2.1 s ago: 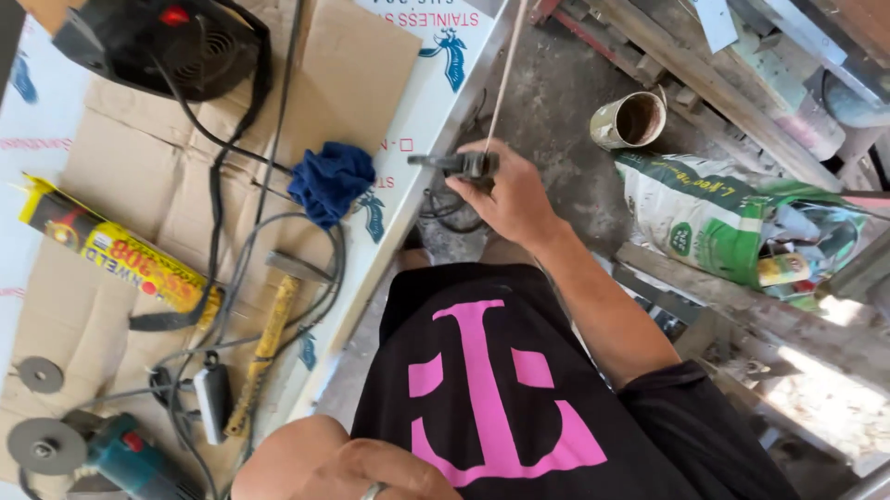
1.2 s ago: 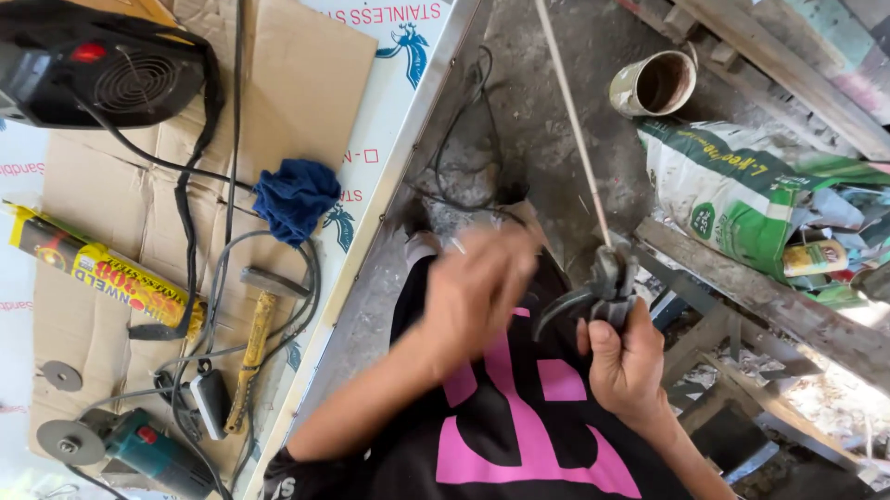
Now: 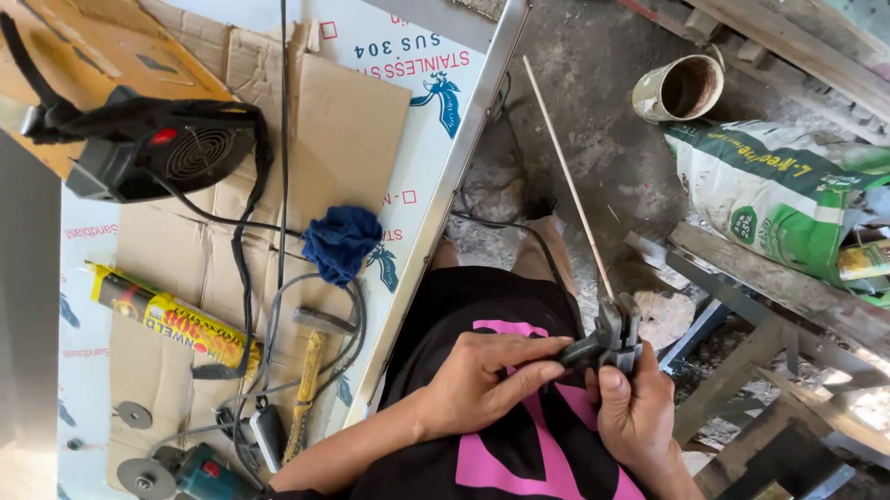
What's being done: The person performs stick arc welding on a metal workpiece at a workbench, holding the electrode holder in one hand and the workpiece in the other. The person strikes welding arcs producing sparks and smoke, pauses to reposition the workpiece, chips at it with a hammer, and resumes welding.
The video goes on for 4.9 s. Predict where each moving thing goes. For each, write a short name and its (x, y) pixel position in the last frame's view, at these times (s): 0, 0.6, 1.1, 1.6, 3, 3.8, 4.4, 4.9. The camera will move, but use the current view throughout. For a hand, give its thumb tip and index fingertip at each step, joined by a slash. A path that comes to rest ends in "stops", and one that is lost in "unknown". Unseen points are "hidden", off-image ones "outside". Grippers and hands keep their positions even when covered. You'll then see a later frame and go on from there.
black electrode holder with welding rod: (613, 340) (606, 348) (609, 347) (610, 345) (610, 292) (634, 284) stops
left hand: (555, 378)/(562, 338) (560, 365)/(572, 342) (563, 365)/(574, 342) (566, 364)/(577, 340) (567, 319)/(574, 291) (578, 332)/(593, 287) (582, 344)/(599, 294) (579, 347)/(598, 297)
right hand: (602, 366)/(603, 362) (592, 377)/(599, 366) (594, 377)/(597, 366) (595, 374)/(595, 364) (598, 321)/(592, 321) (633, 321)/(607, 314) (644, 325)/(606, 313) (636, 327)/(606, 317)

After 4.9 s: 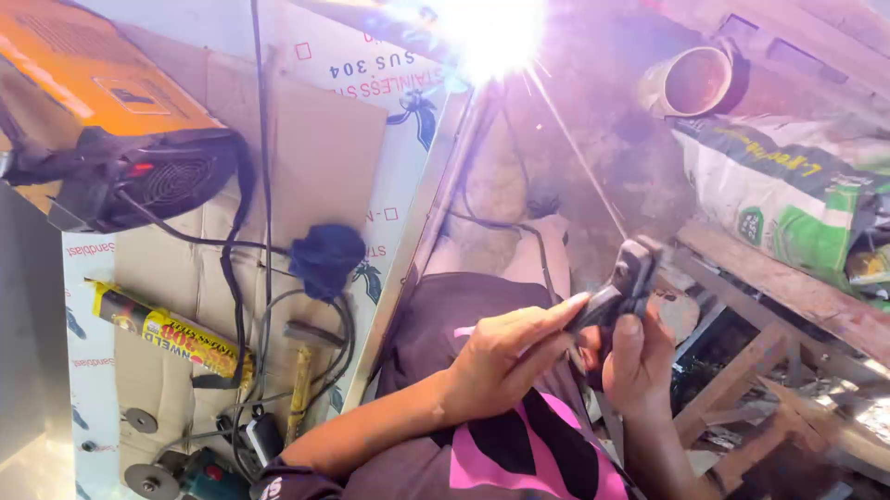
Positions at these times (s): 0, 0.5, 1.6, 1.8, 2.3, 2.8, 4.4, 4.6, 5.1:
black electrode holder with welding rod: (626, 285) (622, 291) (615, 346) (616, 345) (615, 347) (620, 359) (646, 390) (643, 397) (624, 399)
left hand: (567, 348)/(585, 297) (560, 348)/(576, 300) (574, 369)/(575, 350) (575, 368)/(578, 350) (576, 369)/(578, 351) (529, 334)/(528, 320) unknown
right hand: (633, 325)/(605, 313) (626, 329)/(598, 315) (609, 375)/(603, 360) (607, 374)/(601, 361) (607, 373)/(598, 365) (613, 382)/(604, 367) (640, 418)/(625, 390) (637, 425)/(628, 400) (621, 423)/(626, 394)

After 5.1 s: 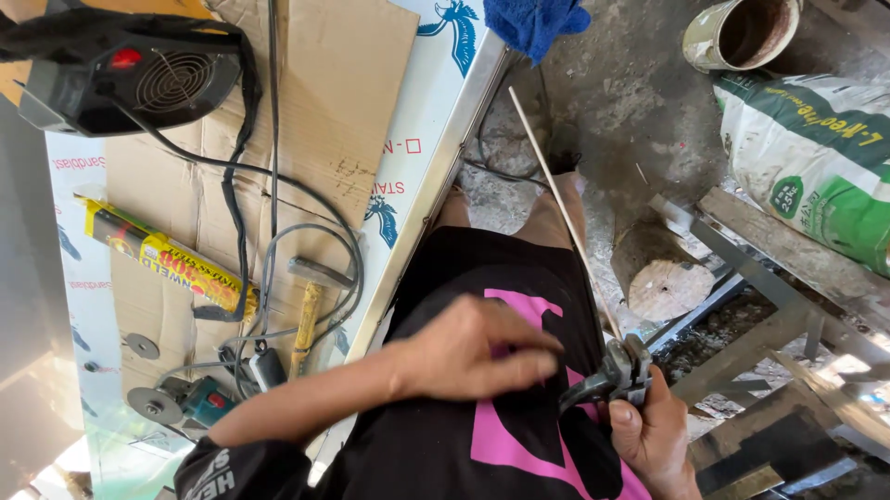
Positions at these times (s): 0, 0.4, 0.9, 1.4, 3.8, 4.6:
black electrode holder with welding rod: (620, 375) (610, 374) (610, 374) (611, 375) (646, 371) (577, 370)
left hand: (541, 354)/(547, 331) (559, 399)/(572, 379) (557, 398)/(570, 379) (559, 403)/(570, 384) (470, 98)/(453, 98) (518, 403)/(530, 378)
right hand: (614, 399)/(622, 369) (604, 402)/(623, 381) (603, 402)/(624, 375) (605, 403)/(620, 377) (630, 398)/(633, 380) (580, 393)/(605, 370)

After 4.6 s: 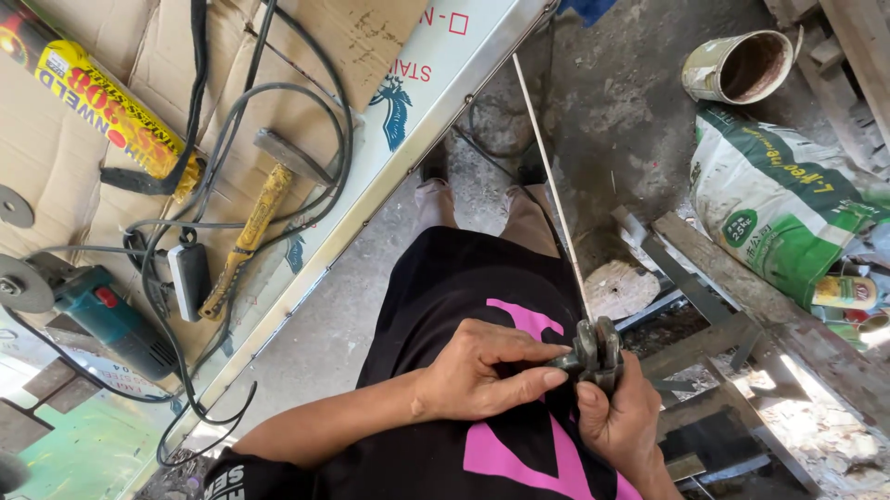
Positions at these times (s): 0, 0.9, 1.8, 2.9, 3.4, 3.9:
black electrode holder with welding rod: (595, 354) (595, 353) (596, 353) (591, 345) (676, 354) (706, 344)
blue rag: (587, 8) (587, 8) (587, 8) (587, 8) (550, 28) (519, 44)
right hand: (581, 379)/(600, 360) (582, 378)/(594, 359) (586, 376)/(601, 350) (584, 364)/(598, 324) (671, 387)/(643, 347) (704, 372)/(677, 334)

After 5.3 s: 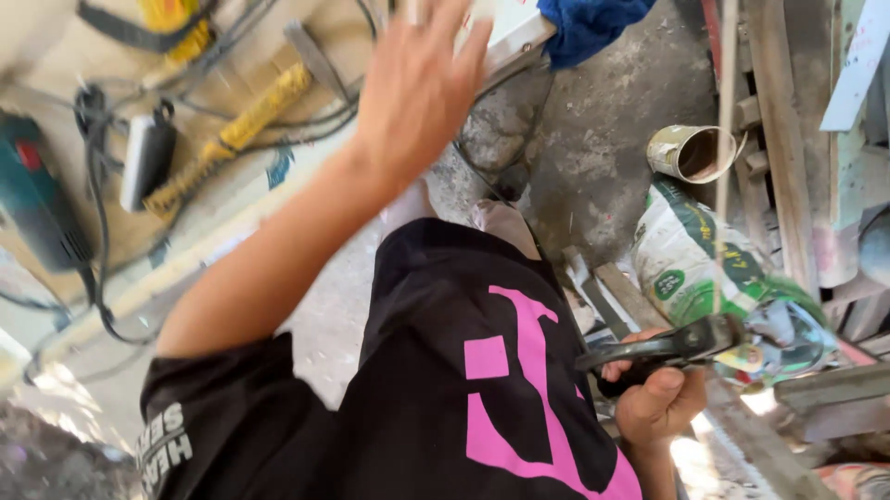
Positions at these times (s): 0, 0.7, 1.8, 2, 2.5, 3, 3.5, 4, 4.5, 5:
black electrode holder with welding rod: (674, 349) (562, 323) (553, 324) (552, 323) (553, 323) (555, 323) (560, 326) (557, 323) stops
left hand: (479, 63)/(479, 26) (550, 322)/(563, 304) (560, 311)/(563, 301) (558, 311)/(561, 300) (559, 313)/(562, 301) (558, 313)/(561, 301) (562, 315)/(566, 302) (553, 313)/(562, 301) stops
right hand: (671, 376)/(647, 337) (537, 349)/(533, 341) (521, 356)/(527, 345) (519, 355)/(525, 348) (519, 356)/(526, 344) (524, 355)/(526, 342) (527, 355)/(539, 345) (525, 350)/(537, 325) (520, 355)/(529, 349) (520, 353)/(527, 348)

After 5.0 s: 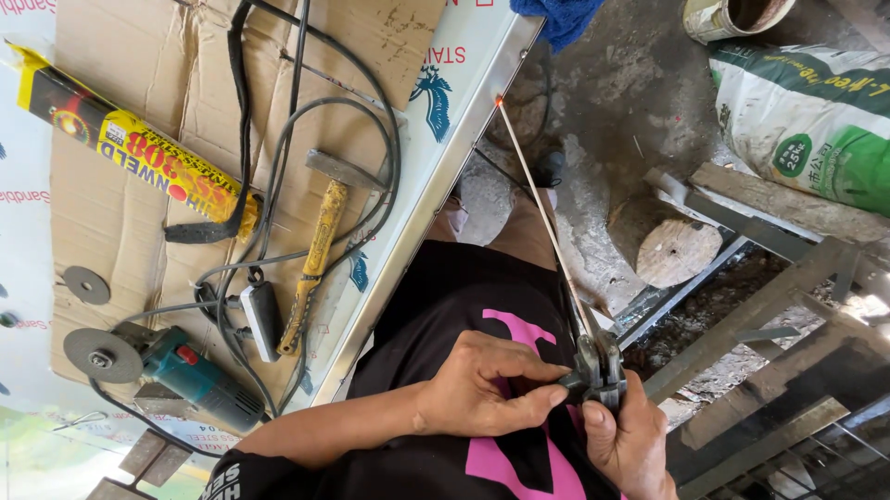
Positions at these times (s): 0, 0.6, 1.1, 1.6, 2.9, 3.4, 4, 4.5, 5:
black electrode holder with welding rod: (597, 371) (596, 372) (648, 368) (708, 348) (304, 408) (293, 418) (341, 295) (335, 229) (322, 230)
blue rag: (560, 19) (560, 19) (560, 19) hidden (443, 59) stops
yellow-handled hammer: (318, 253) (318, 253) (318, 253) (318, 253) (318, 253) (189, 263) (591, 79) outside outside
left hand: (558, 397)/(563, 376) (556, 393)/(564, 376) (556, 227)/(553, 209) unknown
right hand: (588, 401)/(605, 382) (592, 398)/(602, 379) (632, 394)/(621, 373) (698, 384)/(665, 355) (243, 167)/(282, 166) (232, 144)/(265, 128) outside outside outside

